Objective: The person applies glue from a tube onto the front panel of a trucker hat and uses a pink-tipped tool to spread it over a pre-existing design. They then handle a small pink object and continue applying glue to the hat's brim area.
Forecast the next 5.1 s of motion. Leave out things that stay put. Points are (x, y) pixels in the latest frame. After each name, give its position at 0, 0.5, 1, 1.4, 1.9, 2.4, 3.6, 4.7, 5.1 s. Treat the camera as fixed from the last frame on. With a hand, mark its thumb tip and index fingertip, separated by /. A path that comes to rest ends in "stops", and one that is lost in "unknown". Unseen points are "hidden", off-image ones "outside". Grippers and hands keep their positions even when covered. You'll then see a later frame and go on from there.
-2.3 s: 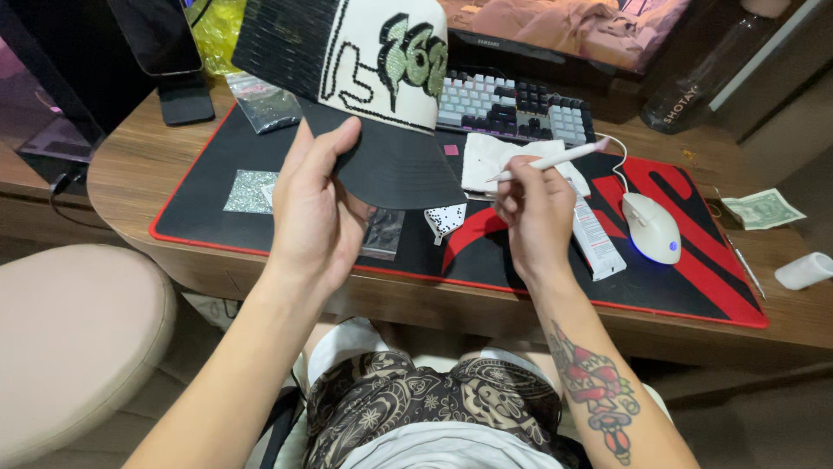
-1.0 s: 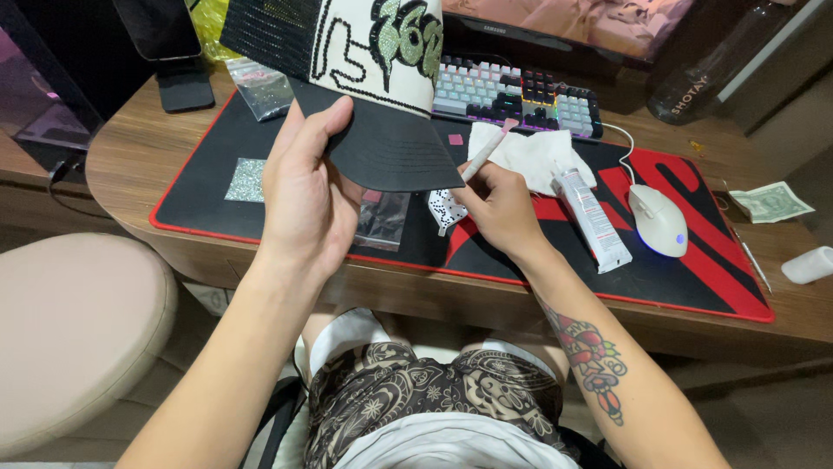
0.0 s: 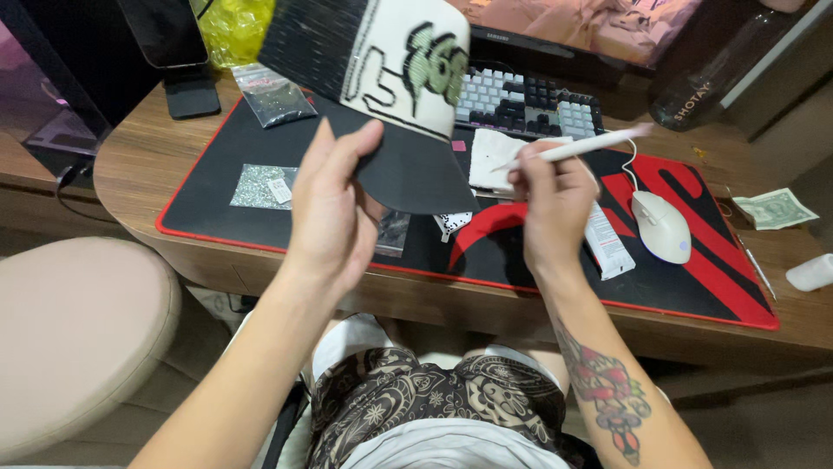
black and white trucker hat: (384, 94) (521, 178) (546, 195) (545, 195) (543, 193) (547, 197) (482, 150) (361, 78) (360, 87)
white pen tool with pink tip: (570, 150) (726, 241) (745, 287) (745, 287) (746, 289) (746, 308) (725, 184) (512, 152) (508, 159)
left hand: (368, 129)/(366, 109) (488, 218)/(495, 193) (510, 246)/(523, 208) (510, 246)/(525, 205) (509, 242)/(523, 204) (513, 247)/(528, 203) (444, 188)/(438, 175) (335, 119)/(338, 100) (336, 123)/(336, 101)
right hand: (523, 151)/(518, 159) (615, 203)/(623, 205) (637, 237)/(645, 234) (633, 234)/(643, 230) (636, 235)/(641, 233) (632, 244)/(635, 243) (693, 156)/(679, 166) (476, 169)/(475, 175) (475, 181)/(475, 188)

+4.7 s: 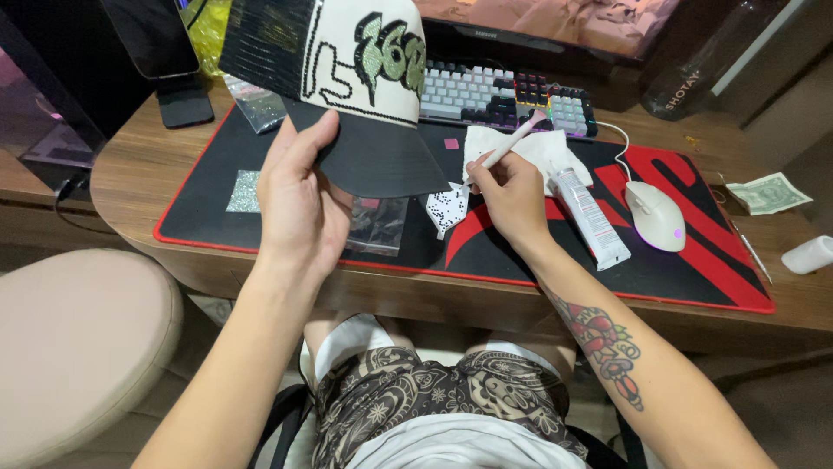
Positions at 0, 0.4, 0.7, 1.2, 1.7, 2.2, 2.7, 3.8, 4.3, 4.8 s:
black and white trucker hat: (349, 78) (347, 88) (348, 89) (318, 110) (321, 130) (327, 131) (339, 98) (331, 144) (366, 152) (366, 152)
white pen tool with pink tip: (504, 147) (500, 154) (501, 153) (527, 221) (506, 234) (510, 231) (510, 231) (510, 231) (513, 226) (498, 226)
B-7000 glue tube: (590, 219) (590, 219) (590, 219) (590, 219) (590, 219) (583, 204) (620, 166) hidden (689, 207) (689, 207)
left hand: (325, 120)/(327, 101) (326, 124)/(326, 103) (332, 120)/(325, 104) (294, 130)/(293, 110) (281, 151)/(279, 133) (276, 148)/(283, 133) (290, 125)/(301, 105) (280, 157)/(269, 147) (387, 160)/(385, 146) (501, 161)/(517, 171)
right hand: (468, 166)/(468, 171) (468, 177)/(469, 184) (471, 176)/(469, 183) (506, 190)/(499, 177) (528, 223)/(493, 196) (560, 216)/(587, 177) (609, 168)/(650, 107) (554, 202)/(573, 173) (509, 211)/(534, 177) (492, 225)/(541, 183)

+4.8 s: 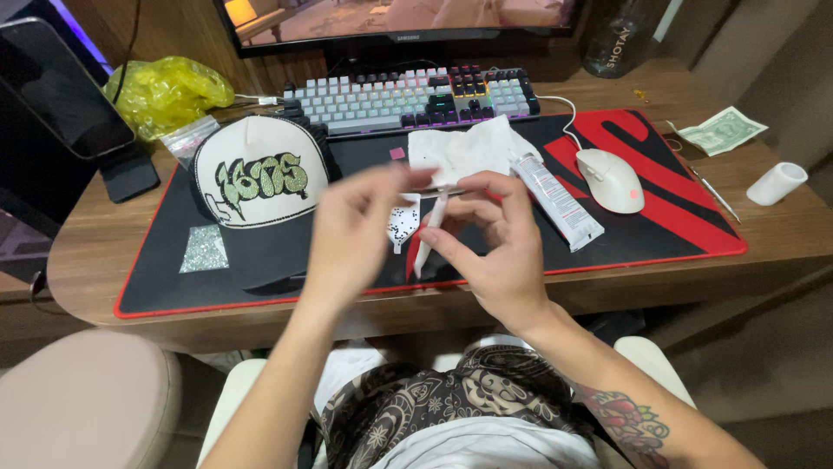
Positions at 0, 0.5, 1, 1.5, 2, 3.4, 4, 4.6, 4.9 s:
white pen tool with pink tip: (431, 232) (456, 241) (517, 216) (625, 238) (610, 271) (632, 327) (627, 332) (617, 325) (611, 324)
small pink wax square: (397, 154) (401, 138) (405, 119) (464, 189) (526, 225) (486, 231) (489, 238) stops
left hand: (408, 172)/(433, 175) (392, 150)/(397, 147) (402, 110)/(399, 130) (450, 192)/(473, 196) (486, 271)/(505, 220) (470, 240)/(489, 228) (480, 253)/(494, 236) stops
right hand: (422, 234)/(460, 182) (449, 256)/(499, 215) (516, 219)/(593, 183) (593, 228)/(633, 135) (527, 247)/(571, 211) (524, 253)/(538, 247) (517, 260)/(536, 253) (509, 255)/(525, 249) (504, 256)/(520, 250)

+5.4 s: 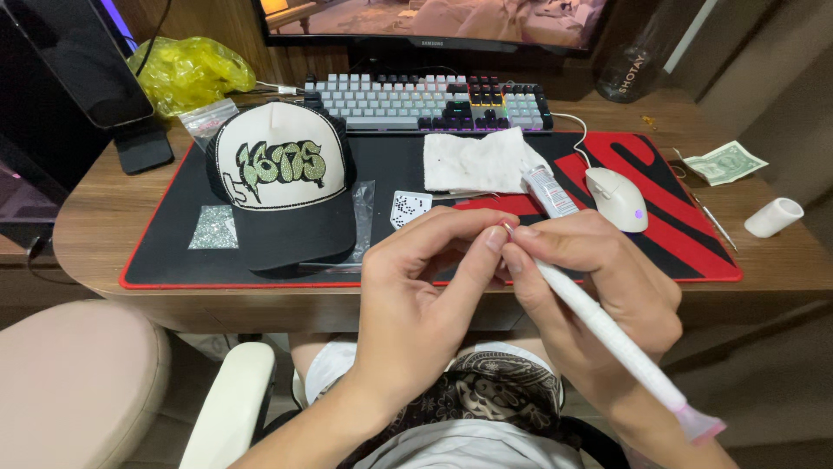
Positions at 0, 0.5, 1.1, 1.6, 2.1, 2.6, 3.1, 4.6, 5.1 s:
black and white trucker hat: (284, 184) (284, 184) (284, 184) (284, 184) (284, 184) (284, 184) (284, 184) (284, 184) (272, 156)
white pen tool with pink tip: (605, 328) (595, 300) (612, 212) (570, 214) (560, 222) (578, 222) (637, 188) (565, 187) (541, 199)
small pink wax square: hidden hidden (506, 241) (512, 252) (519, 256) (515, 251) hidden (404, 159) (404, 159)
left hand: (497, 236)/(512, 229) (483, 236)/(493, 219) (495, 243)/(512, 238) (499, 255)/(518, 241) (505, 259)/(525, 247) (503, 255)/(520, 243) (444, 127)/(450, 136) (287, 285)/(301, 274) (202, 190)/(248, 194)
right hand: (512, 249)/(521, 241) (499, 239)/(506, 232) (531, 213)/(526, 234) (544, 208)/(530, 232) (547, 213)/(535, 240) (549, 223)/(532, 236) (590, 170)/(586, 179) (521, 172)/(516, 168) (503, 192)/(496, 188)

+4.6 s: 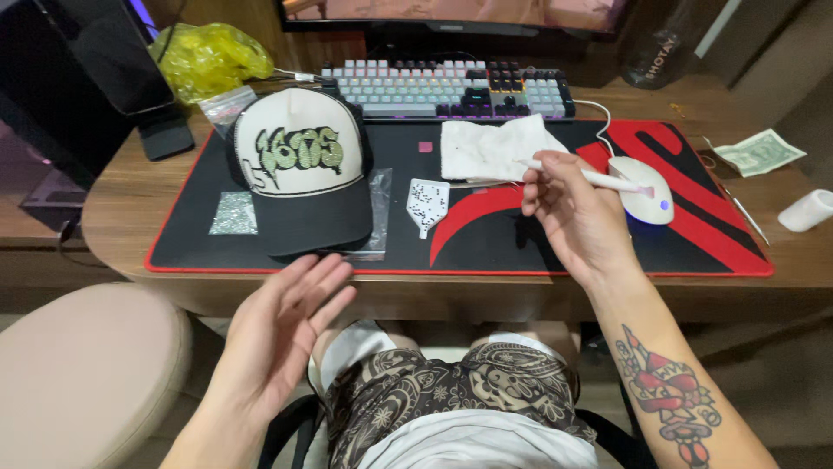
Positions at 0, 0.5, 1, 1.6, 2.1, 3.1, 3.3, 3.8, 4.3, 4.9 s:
black and white trucker hat: (302, 169) (287, 142) (246, 75) (150, 89) (181, 106) (195, 120) (199, 120) (298, 123) (397, 170) (295, 129)
white pen tool with pink tip: (588, 177) (562, 190) (517, 178) (465, 140) (449, 153) (436, 168) (437, 167) (539, 150) (665, 176) (500, 224)
left hand: (304, 272)/(317, 262) (220, 176)/(265, 181) (240, 116)/(245, 94) (186, 173)/(171, 117) (225, 176)/(212, 152) (242, 176)/(224, 173) (245, 175)/(230, 166) (328, 185)/(302, 157) (459, 254)/(445, 199) (358, 194)/(335, 157)
right hand: (542, 161)/(537, 157) (522, 181)/(515, 177) (473, 192)/(475, 181) (438, 163)/(437, 171) (421, 180)/(423, 186) (418, 196)/(420, 204) (418, 197)/(419, 204) (502, 167)/(502, 167) (601, 171)/(601, 168) (487, 200)/(470, 184)

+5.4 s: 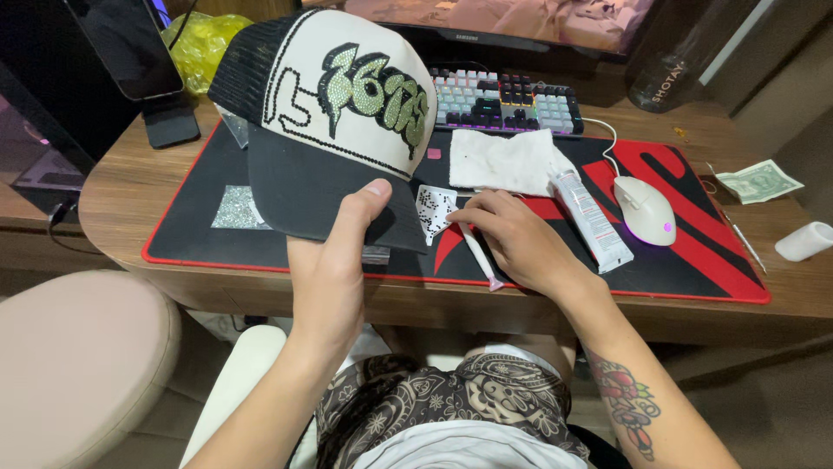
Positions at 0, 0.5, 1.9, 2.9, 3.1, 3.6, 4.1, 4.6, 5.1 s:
black and white trucker hat: (332, 128) (337, 131) (382, 147) (451, 195) (446, 189) (461, 205) (496, 232) (520, 251) (528, 252)
B-7000 glue tube: (592, 221) hidden (742, 189) (583, 298) (689, 296) (651, 209) (812, 305) outside (788, 336)
left hand: (377, 189)/(357, 154) (380, 193)/(361, 162) (418, 223)/(402, 177) (482, 273)/(484, 222) (482, 276)/(484, 227) (482, 267)/(477, 225) (517, 319)/(518, 241) (588, 384)/(569, 264) (577, 385)/(593, 328)
right hand: (470, 229)/(447, 222) (526, 195)/(517, 176) (677, 160)/(764, 103) (572, 361)/(547, 268) (632, 358)/(666, 306) (596, 261)/(611, 161) (677, 229)/outside (697, 281)/(714, 207) (637, 304)/(631, 246)

